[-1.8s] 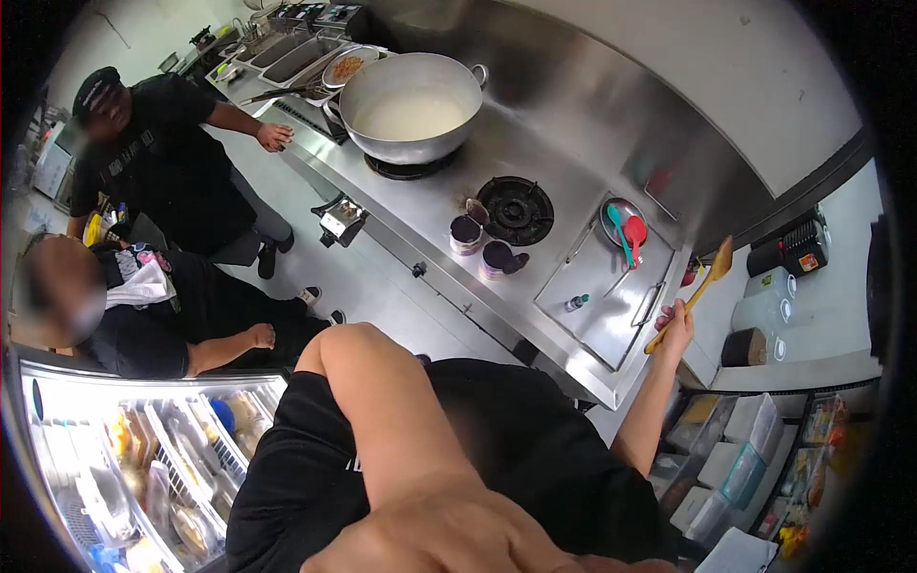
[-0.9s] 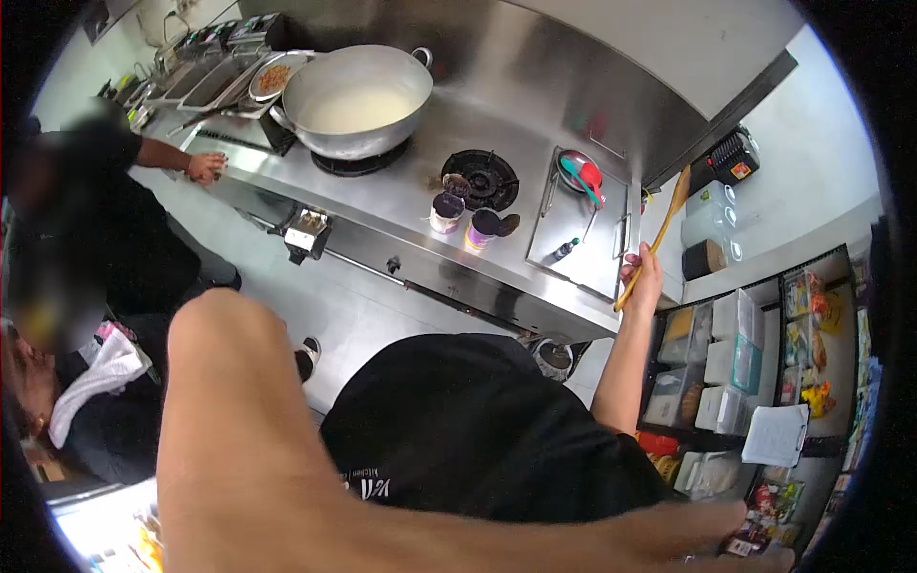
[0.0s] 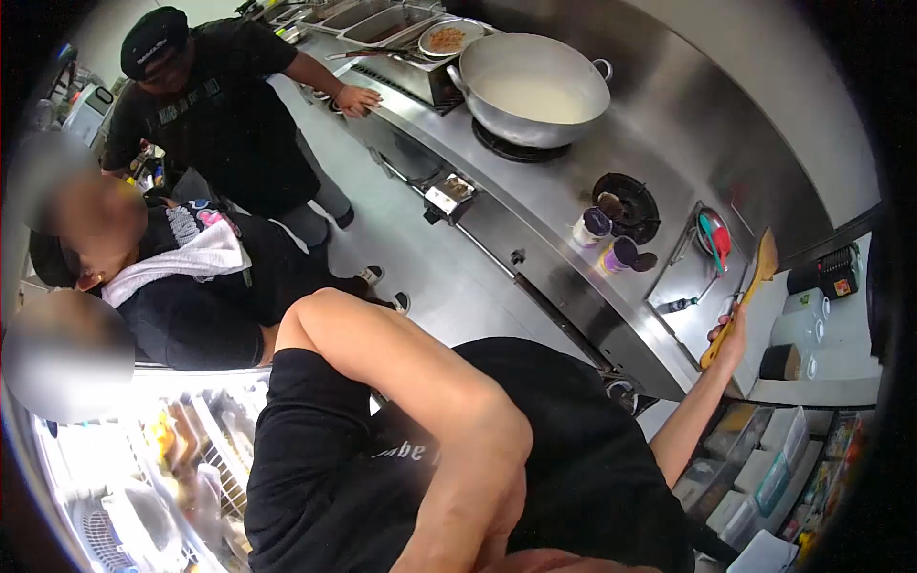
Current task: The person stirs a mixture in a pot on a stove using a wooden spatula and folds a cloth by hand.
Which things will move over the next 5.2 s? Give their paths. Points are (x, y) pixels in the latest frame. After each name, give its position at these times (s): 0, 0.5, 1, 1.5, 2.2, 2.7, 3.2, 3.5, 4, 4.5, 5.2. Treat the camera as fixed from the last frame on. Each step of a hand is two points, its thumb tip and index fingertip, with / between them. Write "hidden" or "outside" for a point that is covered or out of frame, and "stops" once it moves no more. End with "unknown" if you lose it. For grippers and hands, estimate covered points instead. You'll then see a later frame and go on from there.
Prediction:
wooden spatula: (745, 298) (760, 319) (779, 364) (790, 363) (786, 329) (787, 363) (783, 386) (781, 369) (775, 329) (779, 389) (785, 326)
open can with purple label: (619, 255) (619, 255) (619, 255) (623, 254) (659, 250) (715, 265) (708, 263) stops
small dark bottle with green cap: (681, 304) (681, 304) (681, 304) (681, 304) (681, 304) (681, 304) (681, 304) (681, 304) (681, 304) (704, 318) (714, 322)
left hand: outside (627, 259)/(644, 211) (625, 287)/(614, 240) (637, 272)/(616, 237) (671, 266)/(658, 232) (721, 283)/(716, 249) (712, 283)/(711, 251) (694, 281)/(689, 252) (656, 309)/(660, 285) (700, 326)/(707, 312) (612, 257)/(594, 217)
right hand: (744, 304)/(733, 300) (746, 333)/(739, 333) (765, 377)/(760, 378) (779, 374)/(775, 375) (779, 342)/(773, 342) (779, 375)/(775, 374) (771, 398)/(768, 398) (771, 382)/(767, 381) (765, 346)/(761, 343) (766, 400)/(765, 398) (772, 346)/(769, 343)

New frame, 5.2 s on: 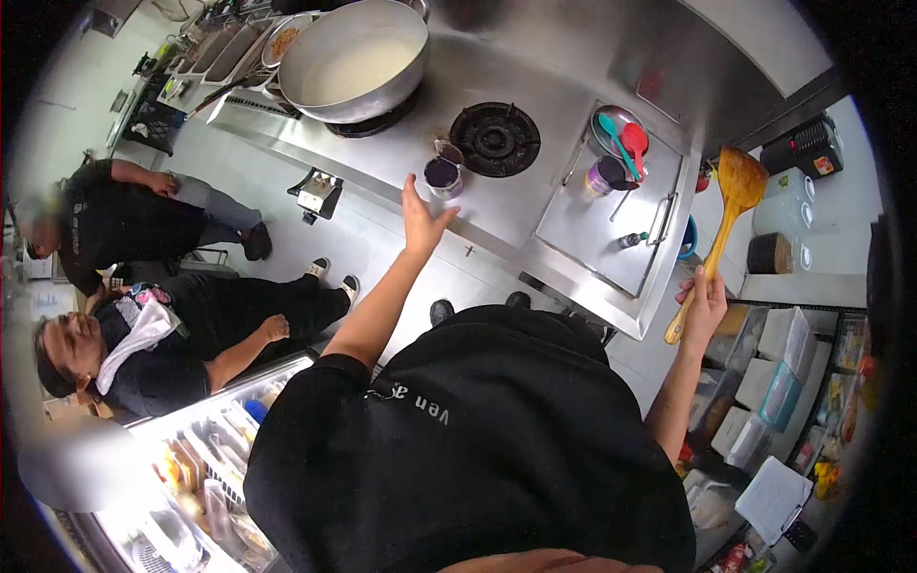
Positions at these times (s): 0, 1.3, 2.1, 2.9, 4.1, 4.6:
wooden spatula: (719, 239) (759, 351) (742, 197) (424, 123) (338, 66) (336, 80)
open can with white and purple label: (443, 178) (547, 195) (574, 215) stops
left hand: (456, 208)/(416, 176) (557, 217)/(540, 175) (508, 273)/(494, 255) (344, 346)/(344, 352) (332, 219)/(323, 203) (302, 187)/(299, 180)
right hand: (701, 269)/(699, 264) (724, 373)/(727, 366) (728, 233)/(723, 225) (457, 168)/(457, 149) (373, 49)/(377, 44) (350, 71)/(357, 71)

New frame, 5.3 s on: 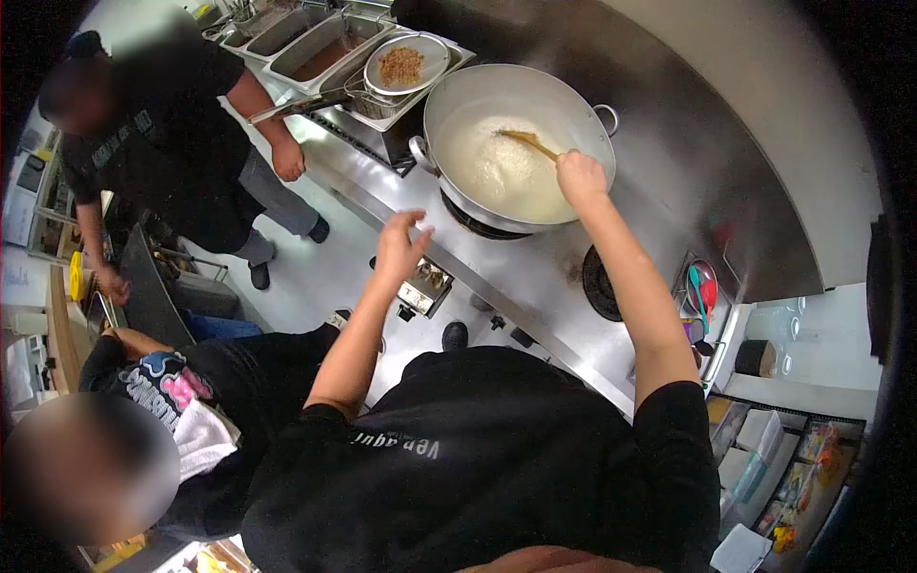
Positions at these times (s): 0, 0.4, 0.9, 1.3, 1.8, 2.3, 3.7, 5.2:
wooden spatula: (545, 150) (573, 173) (559, 219) (507, 182) (536, 147) (556, 204) (533, 151) (590, 182)
left hand: (431, 231)/(420, 215) (417, 149)/(412, 154) (423, 140)/(424, 155) (420, 144)/(414, 157) (418, 144)/(404, 146) (461, 272)/(446, 274) (463, 315)/(455, 295) (407, 159)/(367, 156)
right hand: (567, 168)/(566, 171) (602, 178)/(601, 180) (595, 222)/(590, 219) (535, 197)/(535, 198) (558, 162)/(556, 165) (579, 221)/(589, 214) (553, 167)/(554, 169) (621, 272)/(626, 253)

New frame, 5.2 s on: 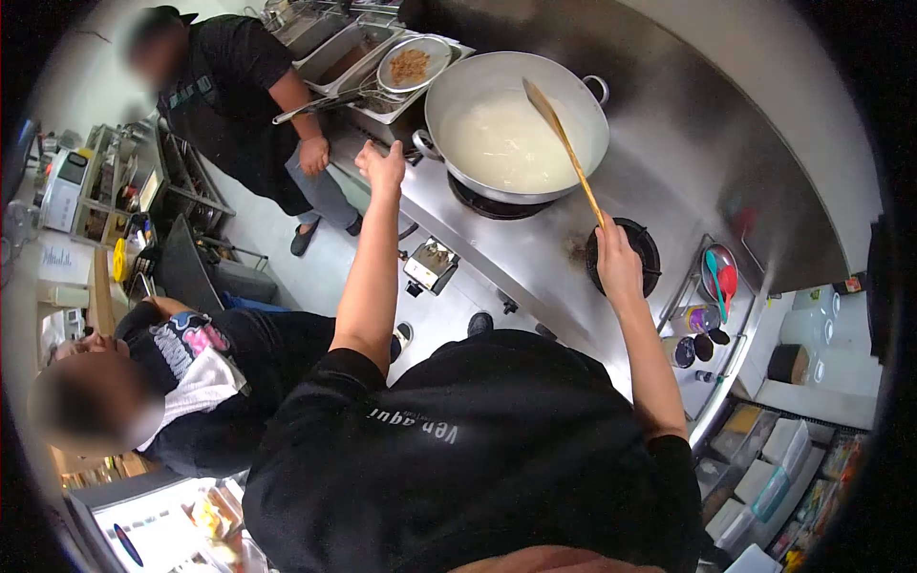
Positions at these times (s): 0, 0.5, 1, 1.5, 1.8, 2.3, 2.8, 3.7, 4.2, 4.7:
wooden spatula: (569, 150) (568, 150) (647, 188) (612, 175) (775, 242) (745, 312) (730, 305) (724, 295) stops
left hand: (399, 142)/(367, 142) (374, 188)/(340, 187) (421, 179)/(383, 169) (437, 175)/(404, 160) (433, 176)/(407, 161) (503, 257)/(470, 236) (437, 361)/(395, 354) (410, 406)/(366, 406) (310, 395)/(283, 383) (287, 321)/(288, 313)
right hand: (599, 233)/(605, 215) (600, 244)/(604, 231) (655, 270)/(654, 257) (633, 255)/(636, 239) (753, 314)/(760, 297) (749, 355)/(755, 345) (737, 344)/(742, 331) (773, 282)/(772, 270) (701, 304)/(702, 291) (659, 348)/(663, 336)

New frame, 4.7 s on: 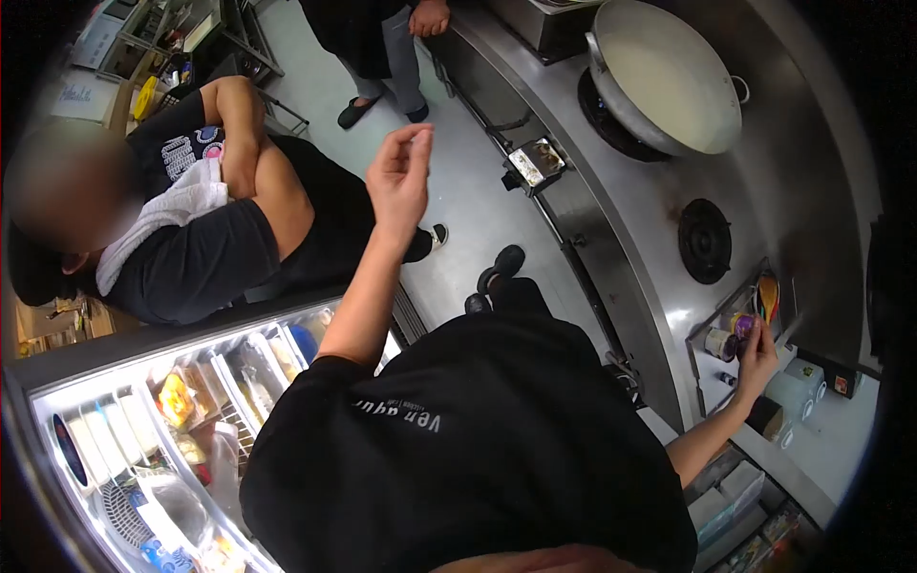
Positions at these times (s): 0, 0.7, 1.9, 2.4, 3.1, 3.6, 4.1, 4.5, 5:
left hand: (425, 139)/(428, 132) (390, 39)/(354, 30) outside outside outside outside (215, 9)/(217, 21) (191, 164)/(188, 171) (242, 243)/(243, 262)
right hand: (755, 323)/(755, 316) (748, 144)/(748, 140) (712, 120)/(708, 114) (732, 114)/(731, 114) (655, 0)/(655, 13) outside (281, 39)/(293, 36) (269, 48)/(276, 45) (253, 39)/(259, 40)

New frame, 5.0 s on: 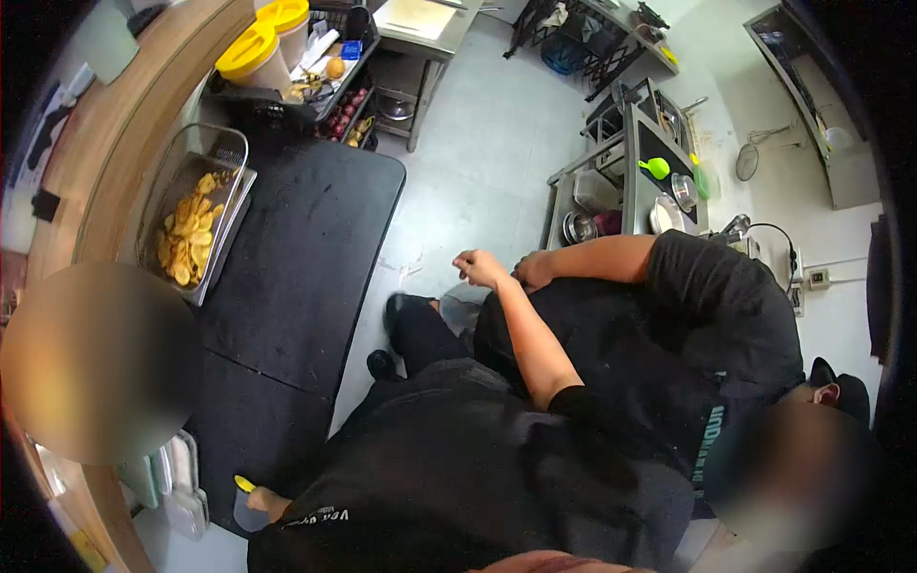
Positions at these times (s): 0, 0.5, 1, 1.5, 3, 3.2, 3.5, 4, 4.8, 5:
grey cloth: hidden (591, 29) (591, 29) (591, 29) (585, 19) (553, 1) outside outside outside outside
left hand: (246, 483)/(243, 503) (258, 402)/(240, 430) (406, 37)/(390, 20) outside (505, 5)/outside outside outside (527, 1)/(518, 2) outside outside
right hand: (453, 264)/(454, 266) (517, 179)/(519, 187) (552, 63)/(551, 69) (568, 56)/(570, 59) (578, 22)/(579, 24) (552, 4)/(554, 6) outside outside outside outside

